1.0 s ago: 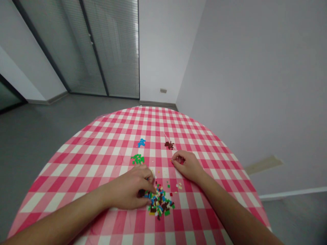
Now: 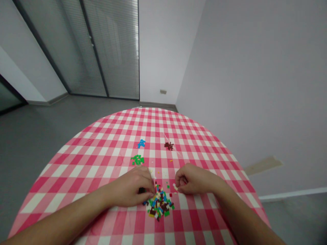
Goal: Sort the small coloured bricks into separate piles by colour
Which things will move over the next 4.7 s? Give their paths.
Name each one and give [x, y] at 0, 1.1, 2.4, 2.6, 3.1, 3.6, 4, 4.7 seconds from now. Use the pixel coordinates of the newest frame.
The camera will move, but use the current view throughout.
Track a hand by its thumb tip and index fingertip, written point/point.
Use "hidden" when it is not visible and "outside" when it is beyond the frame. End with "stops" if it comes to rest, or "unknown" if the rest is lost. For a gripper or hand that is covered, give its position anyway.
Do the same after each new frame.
small beige brick: [175, 185] [158, 179] [165, 167] [183, 153] [184, 151] stops
small beige brick: hidden hidden [176, 189] [176, 189] [176, 189] [176, 189] [175, 187] [166, 184]
left hand: [153, 194]/[157, 198] [157, 179]/[160, 181] [152, 171]/[157, 168] [149, 169]/[155, 167] [147, 168]/[153, 169] [147, 169]/[153, 170] [149, 170]/[154, 171] [150, 171]/[155, 172]
right hand: [184, 188]/[180, 191] [157, 183]/[164, 173] [166, 168]/[164, 168] [183, 154]/[182, 155] [187, 154]/[185, 153] [185, 149]/[184, 148] [179, 188]/[181, 189] [182, 194]/[179, 197]

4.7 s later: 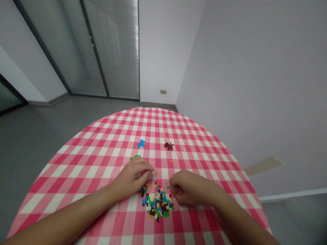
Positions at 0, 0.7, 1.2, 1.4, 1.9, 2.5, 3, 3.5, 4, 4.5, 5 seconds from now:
small beige brick: [166, 184] [156, 180] [156, 176] [156, 176] [156, 176] [156, 177] [156, 176] [156, 175] [176, 153] [187, 150] [186, 150]
left hand: [149, 171]/[154, 173] [153, 179]/[158, 182] [154, 176]/[156, 177] [155, 176]/[156, 178] [155, 175]/[157, 178] [155, 175]/[155, 178] [155, 176]/[157, 177] [154, 175]/[155, 179] [153, 171]/[156, 178] [152, 172]/[154, 178] [151, 171]/[153, 177]
right hand: [182, 195]/[179, 198] [159, 183]/[169, 178] [157, 179]/[165, 176] [156, 178]/[164, 176] [157, 177]/[164, 174] [157, 181]/[166, 176] [156, 176]/[166, 174] [156, 179]/[157, 177] [177, 153]/[176, 152] [189, 150]/[187, 149] [188, 150]/[187, 151]

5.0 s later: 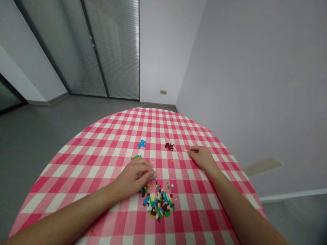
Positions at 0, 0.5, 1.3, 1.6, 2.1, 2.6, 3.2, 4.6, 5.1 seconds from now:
small beige brick: hidden hidden hidden [152, 179] [157, 172] [158, 172] [158, 170] [158, 173] [186, 148]
left hand: [152, 171]/[154, 177] [146, 174]/[153, 177] [152, 178]/[151, 181] [153, 176]/[152, 179] [155, 171]/[156, 174] [154, 172]/[156, 175] [155, 172]/[155, 172] [153, 173]/[157, 176] [148, 172]/[152, 174]
right hand: [188, 151]/[187, 151] [186, 150]/[185, 151] [181, 153]/[179, 154] [181, 153]/[179, 154] [162, 175]/[160, 177] [160, 174]/[159, 174] [161, 172]/[159, 173] [159, 174]/[158, 175] [186, 148]/[186, 149]

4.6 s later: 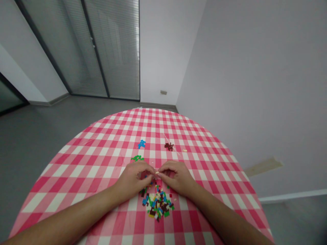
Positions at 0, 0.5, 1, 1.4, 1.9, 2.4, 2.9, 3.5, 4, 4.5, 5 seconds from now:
small beige brick: [157, 173] [186, 148] [187, 150] [186, 150] [187, 150] hidden hidden hidden hidden hidden hidden
small beige brick: hidden hidden hidden hidden hidden [152, 176] [157, 175] stops
left hand: [153, 173]/[156, 176] [148, 172]/[151, 175] [146, 170]/[149, 172] [140, 163]/[144, 163] [151, 173]/[153, 176] [151, 174]/[152, 178] [156, 173]/[159, 176] [156, 172]/[158, 179] [155, 171]/[158, 176] stops
right hand: [158, 174]/[158, 175] [186, 148]/[185, 149] [189, 150]/[189, 152] [189, 149]/[186, 147] [189, 149]/[186, 149] [188, 148]/[185, 148] [162, 172]/[162, 170] [159, 176]/[158, 175] stops

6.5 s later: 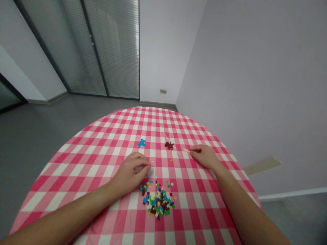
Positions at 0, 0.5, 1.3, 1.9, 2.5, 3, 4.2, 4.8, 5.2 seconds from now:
small beige brick: hidden hidden hidden hidden hidden [155, 181] [157, 174] stops
left hand: [148, 165]/[151, 167] [143, 166]/[149, 168] [149, 183]/[149, 186] [149, 178]/[150, 184] [151, 184]/[155, 188] [155, 183]/[154, 186] [155, 170]/[155, 176] stops
right hand: [191, 152]/[188, 151] [191, 152]/[189, 154] [183, 153]/[181, 155] [180, 156]/[178, 157] [180, 156]/[177, 158] [178, 157]/[176, 160] [158, 176]/[158, 177] stops

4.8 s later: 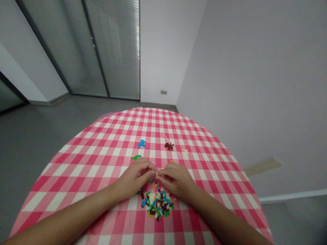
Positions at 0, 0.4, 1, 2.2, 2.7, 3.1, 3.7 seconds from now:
small beige brick: [156, 174] [157, 174] [157, 174] [187, 151] [187, 151] [186, 150] hidden
left hand: [155, 171]/[156, 176] [155, 171]/[156, 176] [155, 172]/[155, 177] [147, 166]/[148, 173] [143, 171]/[146, 176] [139, 183]/[140, 191] [150, 180]/[148, 186]
right hand: [157, 177]/[158, 179] [158, 177]/[158, 180] [157, 177]/[157, 176] [190, 150]/[189, 153] [189, 150]/[187, 151] [188, 150]/[187, 151] [184, 150]/[182, 150]

